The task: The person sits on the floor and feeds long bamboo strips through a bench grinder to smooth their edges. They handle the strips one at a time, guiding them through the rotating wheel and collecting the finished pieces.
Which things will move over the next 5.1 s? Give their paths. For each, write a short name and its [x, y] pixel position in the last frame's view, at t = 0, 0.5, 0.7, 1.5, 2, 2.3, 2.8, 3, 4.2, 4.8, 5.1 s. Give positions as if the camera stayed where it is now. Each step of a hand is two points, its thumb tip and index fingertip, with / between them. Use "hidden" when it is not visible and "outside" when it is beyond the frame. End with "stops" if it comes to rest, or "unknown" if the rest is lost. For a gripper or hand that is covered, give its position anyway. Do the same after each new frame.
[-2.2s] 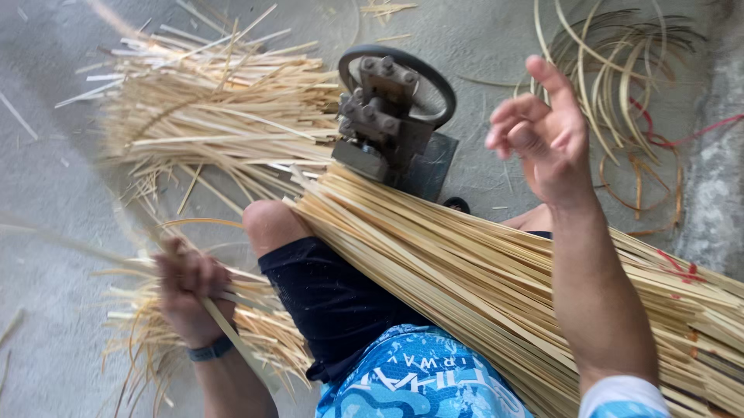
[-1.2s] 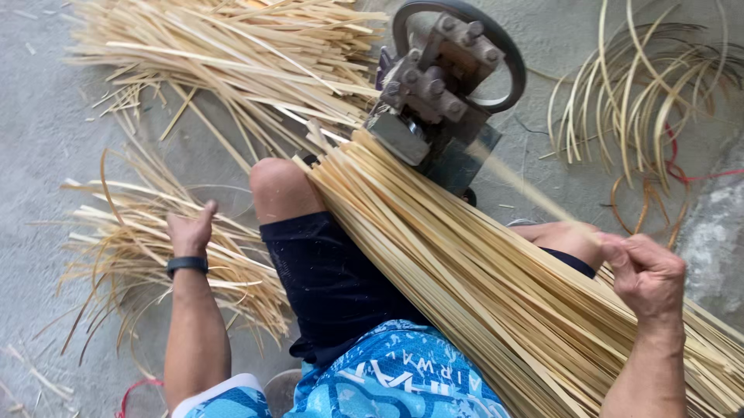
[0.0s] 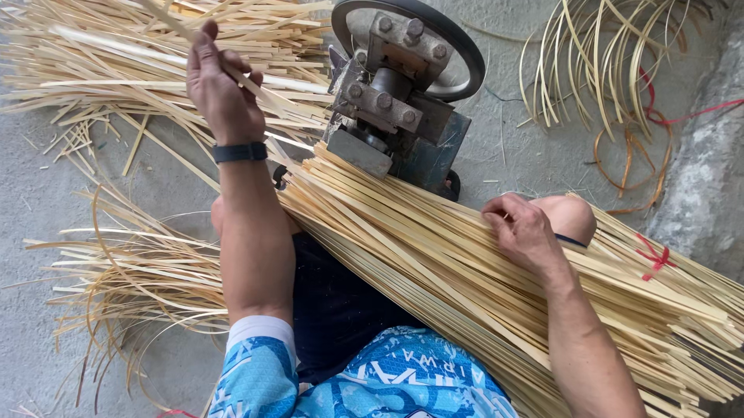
bunch of bamboo strips: [203, 44] [226, 50] [225, 56] [239, 58] [238, 62] [236, 60] [256, 66] [250, 66] [209, 61] [243, 69] [264, 69]
bamboo strip: hidden [563, 196] [561, 200] [314, 95] hidden hidden hidden hidden hidden hidden hidden
bamboo strip: hidden hidden hidden hidden [503, 229] [566, 210] [474, 163] [444, 152] hidden hidden hidden
bamboo strip: hidden hidden hidden hidden hidden hidden hidden hidden [549, 196] [477, 162] [463, 158]
left hand: [200, 37]/[213, 22] [237, 46]/[257, 43] [244, 43]/[265, 49] [271, 46]/[277, 56] [267, 46]/[274, 57] [267, 46]/[274, 55] [287, 60]/[298, 60] [284, 56]/[295, 56] [221, 45]/[253, 56] [278, 57]/[282, 62] [280, 56]/[299, 63]
right hand: [486, 215]/[484, 212] [571, 195]/[576, 195] [564, 196]/[570, 196] [461, 235]/[466, 223] [494, 239]/[493, 226] [573, 217]/[575, 203] [501, 182]/[504, 174] [511, 185]/[517, 175] [569, 209]/[574, 205] [517, 186]/[516, 173] [516, 189]/[519, 176]

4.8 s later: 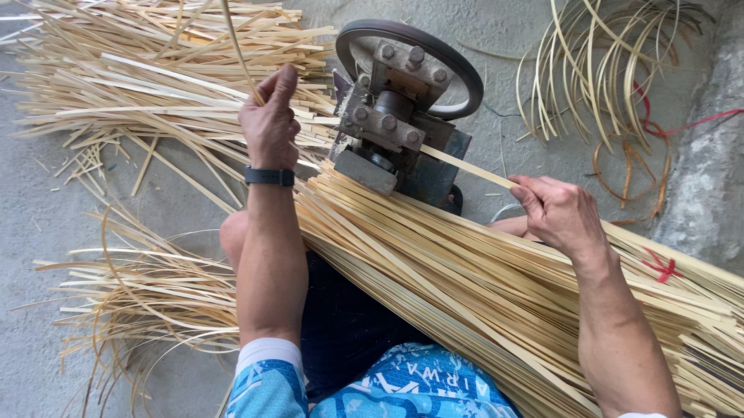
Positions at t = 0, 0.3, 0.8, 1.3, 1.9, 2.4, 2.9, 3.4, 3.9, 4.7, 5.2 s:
bunch of bamboo strips: [250, 81] [270, 82] [241, 79] [237, 72] [221, 82] [108, 107] [41, 207] [125, 100] [190, 89] [262, 110] [231, 118]
bamboo strip: hidden hidden hidden [559, 211] [461, 170] hidden hidden hidden hidden hidden hidden
bamboo strip: hidden hidden hidden hidden hidden hidden hidden [570, 199] [449, 152] [335, 127] hidden
left hand: [285, 70]/[288, 75] [286, 69]/[303, 76] [219, 64]/[252, 53] [246, 61]/[272, 61] [247, 71]/[262, 61] [135, 81]/[137, 74] [9, 180]/outside [165, 88]/[158, 68] [219, 65]/[231, 73] [312, 92]/[308, 109] [291, 114]/[285, 130]
right hand: [517, 195]/[515, 182] [515, 198]/[518, 185] [483, 241]/[483, 236] [568, 222]/[563, 206] [498, 193]/[496, 179] [476, 245]/[476, 237] [478, 247]/[480, 234] [595, 209]/[599, 210] [498, 174]/[501, 167] [529, 249]/[532, 241] [527, 254]/[531, 240]

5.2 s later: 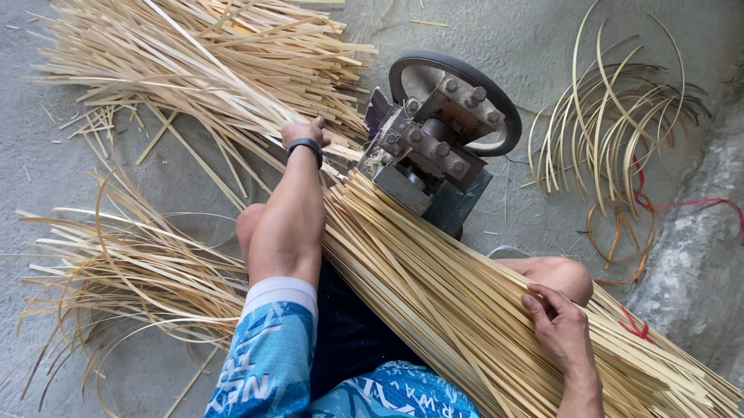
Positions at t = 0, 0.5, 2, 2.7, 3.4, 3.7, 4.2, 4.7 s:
bunch of bamboo strips: [262, 104] [203, 56] [292, 77] [300, 81] [299, 80] [299, 79] [300, 78] [295, 72]
bamboo strip: hidden hidden [534, 282] [495, 210] hidden hidden hidden hidden
bamboo strip: hidden hidden hidden hidden [532, 331] [543, 264] [512, 233] hidden
bamboo strip: hidden hidden hidden hidden hidden [558, 312] [540, 278] [570, 274]
left hand: [321, 114]/[311, 127] [236, 38]/[255, 52] [325, 69]/[327, 71] [338, 76]/[340, 75] [332, 71]/[336, 74] [332, 71]/[335, 74] [334, 75]/[338, 74] [327, 64]/[329, 70]
right hand: [524, 298]/[530, 285] [533, 303]/[534, 294] [540, 293]/[541, 282] [461, 288]/[466, 276] [560, 327]/[556, 318] [612, 314]/[610, 310] [559, 275]/[565, 269] [618, 311]/[617, 312]

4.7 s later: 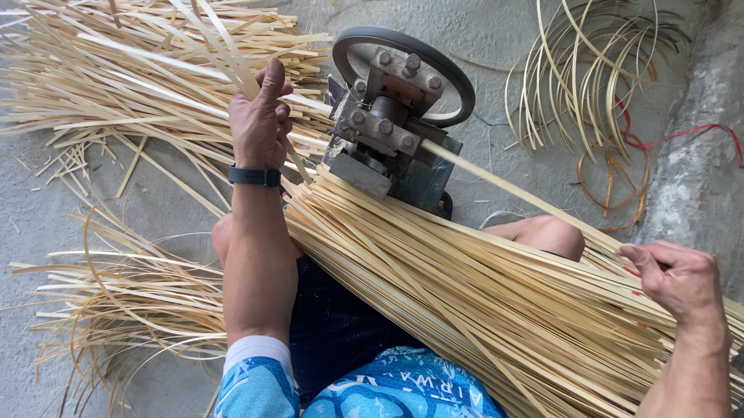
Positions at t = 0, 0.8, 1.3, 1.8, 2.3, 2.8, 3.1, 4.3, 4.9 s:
bamboo strip: [570, 221] [509, 189] hidden hidden hidden hidden hidden hidden hidden
bamboo strip: hidden hidden [521, 245] [515, 233] [574, 220] [512, 187] hidden hidden hidden
bamboo strip: hidden hidden hidden hidden hidden hidden hidden [570, 235] [479, 170]
right hand: [625, 248]/[624, 248] [523, 218]/[534, 201] [512, 236]/[509, 235] [499, 226]/[498, 227] [591, 226]/[597, 222] [488, 234]/[489, 223] [558, 244]/[559, 241] [608, 248]/[610, 247] [489, 240]/[484, 232]

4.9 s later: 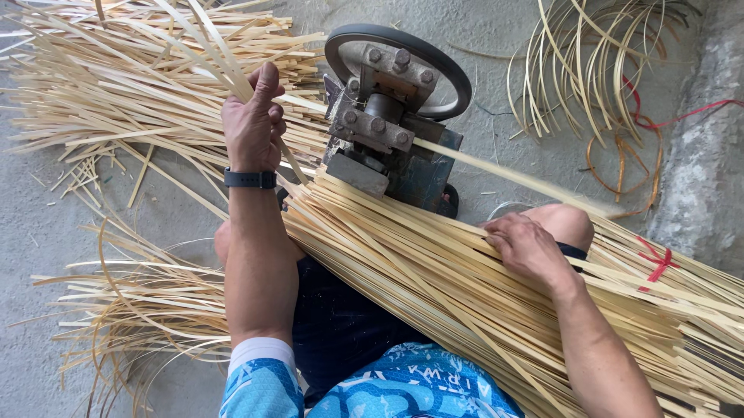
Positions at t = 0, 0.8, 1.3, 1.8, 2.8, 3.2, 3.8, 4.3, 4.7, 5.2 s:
bamboo strip: hidden [549, 199] [503, 188] [481, 174] hidden hidden hidden hidden hidden hidden
bamboo strip: hidden [549, 209] [556, 217] [587, 219] [551, 199] [456, 157] hidden hidden hidden hidden
bamboo strip: hidden hidden hidden hidden hidden hidden [573, 200] [485, 175] hidden hidden
bamboo strip: hidden hidden hidden hidden hidden hidden hidden hidden [521, 261] [546, 249]
right hand: [490, 233]/[484, 225] [595, 224]/[594, 211] [544, 207]/[546, 202] [602, 222]/[606, 216] [504, 192]/[508, 179] [450, 249]/[455, 245] [584, 200]/[586, 200] [477, 235]/[478, 221] [497, 257]/[501, 249] [548, 256]/[548, 245]

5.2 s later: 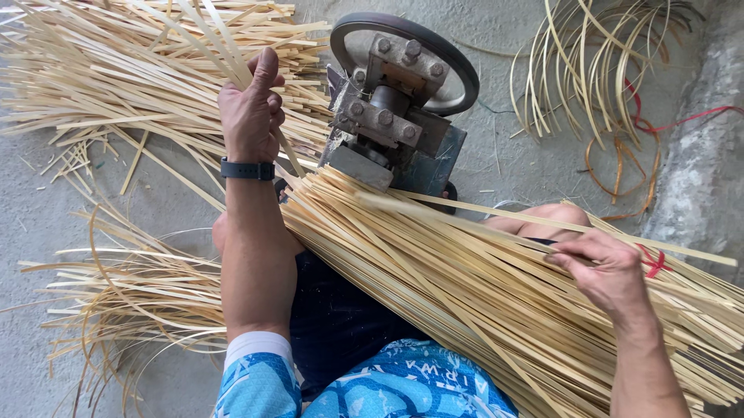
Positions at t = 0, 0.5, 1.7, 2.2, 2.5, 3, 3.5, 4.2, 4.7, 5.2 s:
bamboo strip: [546, 248] [578, 217] hidden hidden hidden hidden hidden hidden hidden hidden
bamboo strip: hidden hidden [578, 211] [459, 152] hidden hidden hidden hidden hidden hidden
bamboo strip: hidden hidden hidden hidden [563, 229] [526, 188] [306, 92] hidden hidden hidden
bamboo strip: hidden hidden hidden hidden hidden hidden hidden [557, 200] [477, 154] hidden
right hand: [548, 256]/[549, 244] [600, 238]/[604, 227] [588, 210]/[590, 211] [482, 242]/[482, 234] [563, 224]/[563, 219] [468, 200]/[471, 184] [512, 237]/[511, 233] [549, 202]/[552, 195] [494, 223]/[494, 214] [575, 226]/[573, 216]

